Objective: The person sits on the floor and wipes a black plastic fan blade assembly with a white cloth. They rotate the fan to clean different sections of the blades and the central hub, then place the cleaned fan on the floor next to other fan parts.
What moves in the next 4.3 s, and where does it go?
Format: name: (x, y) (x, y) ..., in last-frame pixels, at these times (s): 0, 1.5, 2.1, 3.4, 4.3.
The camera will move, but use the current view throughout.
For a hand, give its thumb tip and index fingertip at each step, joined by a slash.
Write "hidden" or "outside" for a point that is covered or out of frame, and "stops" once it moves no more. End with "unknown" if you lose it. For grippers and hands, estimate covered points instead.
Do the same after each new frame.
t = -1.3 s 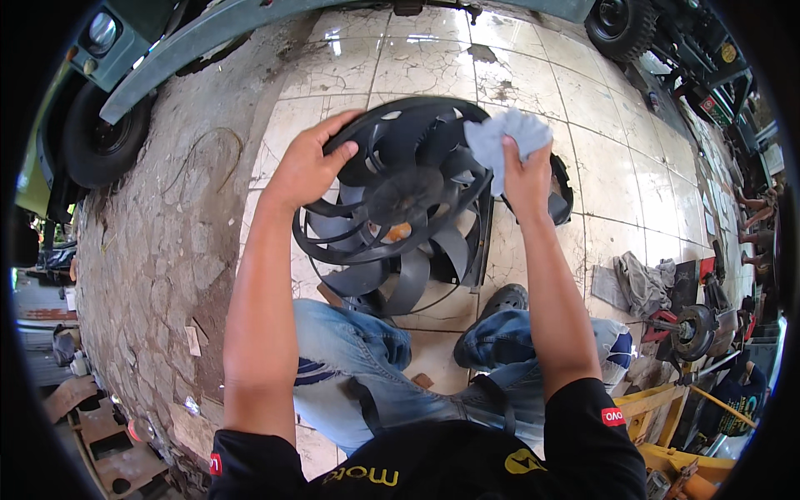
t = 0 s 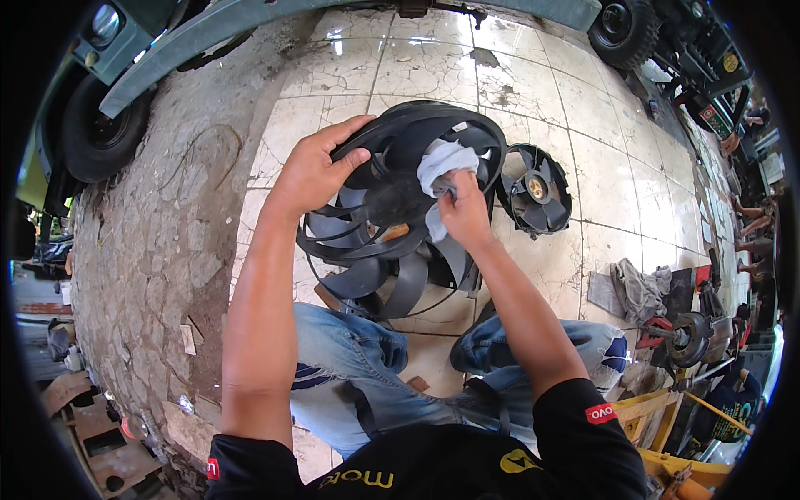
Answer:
white cloth: (444, 170) (446, 152) (444, 179) (441, 170) (376, 198)
left hand: (367, 153)/(368, 119) (350, 149)/(344, 121) (356, 147)/(350, 119) (355, 139)/(345, 115) (342, 141)/(334, 121)
right hand: (446, 194)/(435, 166) (437, 169)/(439, 152) (437, 183)/(432, 165) (452, 158)/(450, 148) (373, 217)/(369, 189)

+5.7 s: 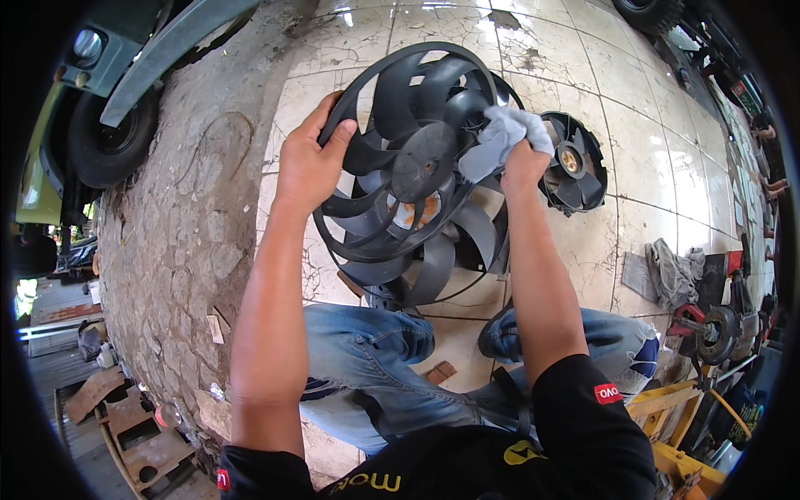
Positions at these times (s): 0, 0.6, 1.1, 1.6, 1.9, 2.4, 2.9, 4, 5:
black plastic ringed fan blade: (418, 160) (415, 155) (423, 159) (408, 158) (386, 164) (395, 169) (389, 174) (395, 174) (385, 127)
white cloth: (502, 139) (426, 193) (405, 205) (457, 161) (572, 118) (458, 171) (448, 210) (425, 219) (449, 211)
left hand: (352, 121)/(340, 99) (351, 111)/(343, 91) (368, 110)/(358, 87) (340, 116)/(332, 95) (306, 120)/(302, 103) (334, 120)/(317, 103) (333, 119)/(313, 108) (354, 117)/(335, 101) (281, 110)/(278, 105)
right hand: (503, 124)/(499, 114) (411, 197)/(413, 184) (396, 213)/(393, 198) (472, 164)/(465, 139) (582, 116)/(575, 102) (447, 194)/(452, 193) (425, 239)/(432, 242) (413, 236)/(410, 222) (432, 238)/(425, 221)

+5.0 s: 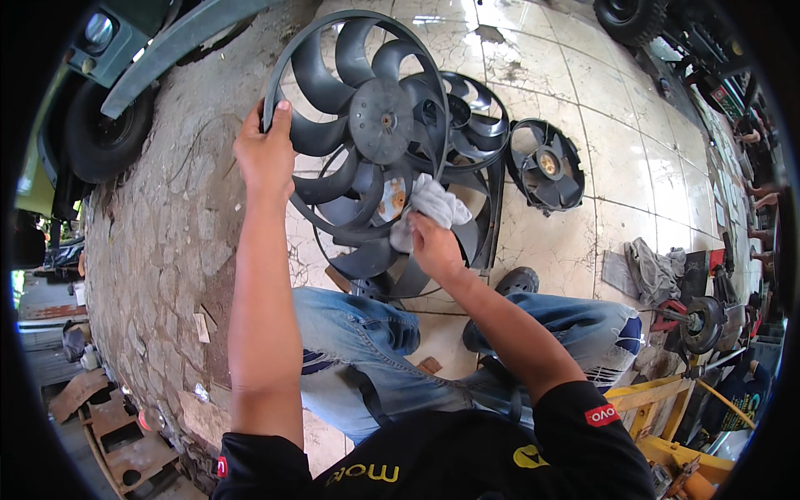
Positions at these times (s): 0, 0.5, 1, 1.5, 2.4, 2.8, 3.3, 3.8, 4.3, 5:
black plastic ringed fan blade: (378, 122) (405, 67) (424, 84) (465, 158) (466, 127) (441, 128) (404, 173) (397, 170) (403, 157) (404, 154)
white cloth: (432, 206) (516, 129) (490, 163) (515, 190) (542, 183) (547, 192) (484, 201) (400, 183) (412, 171) (410, 190)
left hand: (286, 103)/(283, 100) (250, 96)/(259, 97) (287, 90)/(291, 91) (420, 179)/(438, 147) (326, 106)/(317, 115) (310, 96)/(314, 111) (344, 122)/(334, 120) (338, 126)/(335, 119) (345, 116)/(343, 104) (348, 120)/(346, 108)
right hand: (417, 231)/(411, 215) (482, 137)/(488, 120) (491, 149)/(494, 137) (560, 135)/(535, 149) (575, 172)/(562, 153) (564, 172)/(553, 167) (490, 182)/(493, 169) (411, 143)/(403, 140) (415, 168)/(409, 160) (422, 172)/(432, 157)

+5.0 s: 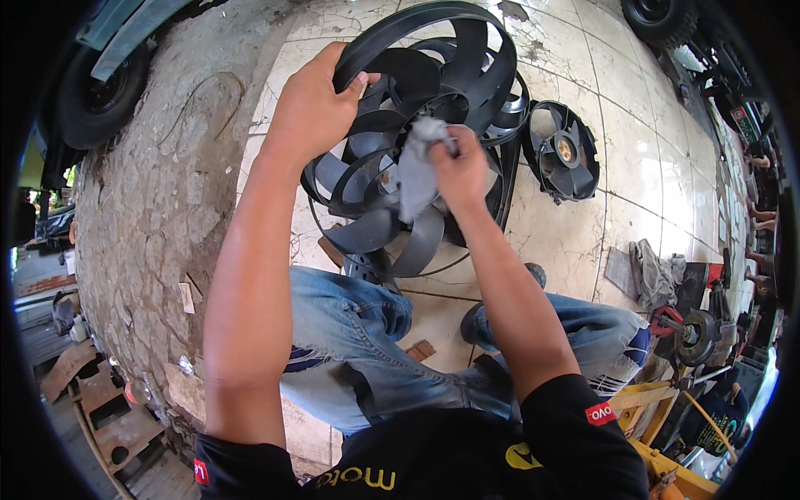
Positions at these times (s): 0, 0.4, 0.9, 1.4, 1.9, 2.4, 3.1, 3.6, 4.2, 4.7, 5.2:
white cloth: (420, 162) (410, 158) (409, 151) (411, 160) (412, 137) (408, 147) (407, 154) (402, 160) (423, 152) (399, 167) (391, 165)
left hand: (360, 76)/(359, 63) (360, 71)/(357, 56) (356, 72)/(357, 55) (353, 72)/(355, 57) (373, 67)/(358, 67) (386, 63)/(363, 67) (390, 60)/(366, 68) (390, 64)/(370, 69) (385, 63)/(364, 69) stops
right hand: (436, 143)/(448, 128) (418, 145)/(420, 131) (424, 146)/(436, 113) (427, 149)/(440, 114) (419, 124)/(425, 118) (408, 139)/(420, 122) (416, 142)/(416, 133) (415, 123)/(426, 127) (448, 128)/(460, 126) (413, 143)/(415, 147) (403, 155)/(406, 145)

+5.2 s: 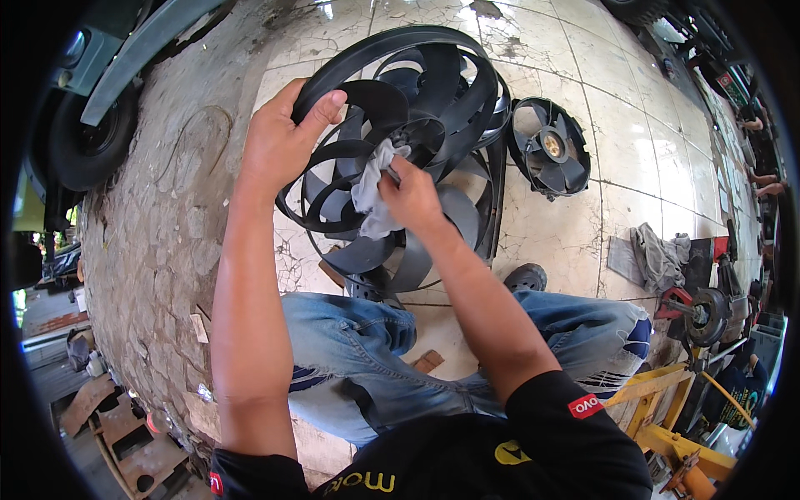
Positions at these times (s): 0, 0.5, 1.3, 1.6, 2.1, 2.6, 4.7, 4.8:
black plastic ringed fan blade: (402, 140) (396, 140) (407, 149) (408, 152) (395, 150) (394, 148) (417, 154) (417, 154)
white cloth: (375, 187) (385, 196) (386, 201) (379, 214) (394, 211) (415, 202) (389, 195) (387, 198)
left hand: (343, 92)/(331, 105) (344, 90)/(328, 104) (368, 90)/(335, 85) (380, 86)/(339, 77) (371, 85)/(331, 93) (371, 85)/(329, 79) (361, 100)/(335, 91) (360, 99)/(335, 90)
right hand: (385, 176)/(387, 165) (385, 179)/(385, 168) (384, 195)/(380, 203) (381, 194)/(370, 186) (398, 195)/(384, 184) (426, 175)/(425, 161) (396, 211)/(394, 194) (397, 209)/(394, 190)

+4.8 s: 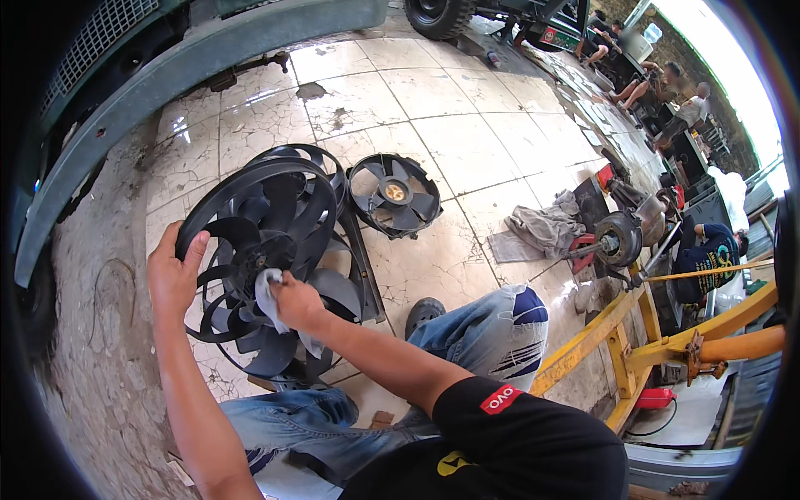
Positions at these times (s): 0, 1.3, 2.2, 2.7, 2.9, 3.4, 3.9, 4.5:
black plastic ringed fan blade: (262, 256) (252, 257) (246, 261) (245, 258) (245, 258) (244, 254) (240, 252) (247, 250)
white cloth: (271, 297) (300, 296) (333, 286) (293, 276) (297, 276) (293, 278) (291, 284) (298, 279)
left hand: (206, 232)/(190, 229) (207, 220)/(189, 223) (211, 216)/(181, 212) (219, 215)/(200, 215) (223, 214)/(203, 211) (221, 214)/(198, 213) (210, 214)/(192, 219) (222, 209)/(203, 210)
right hand: (282, 303)/(275, 289) (305, 287)/(299, 280) (335, 249)/(336, 241) (286, 244)/(289, 230) (288, 247)/(289, 234) (287, 249)/(284, 233) (285, 256)/(278, 238) (286, 248)/(276, 228)

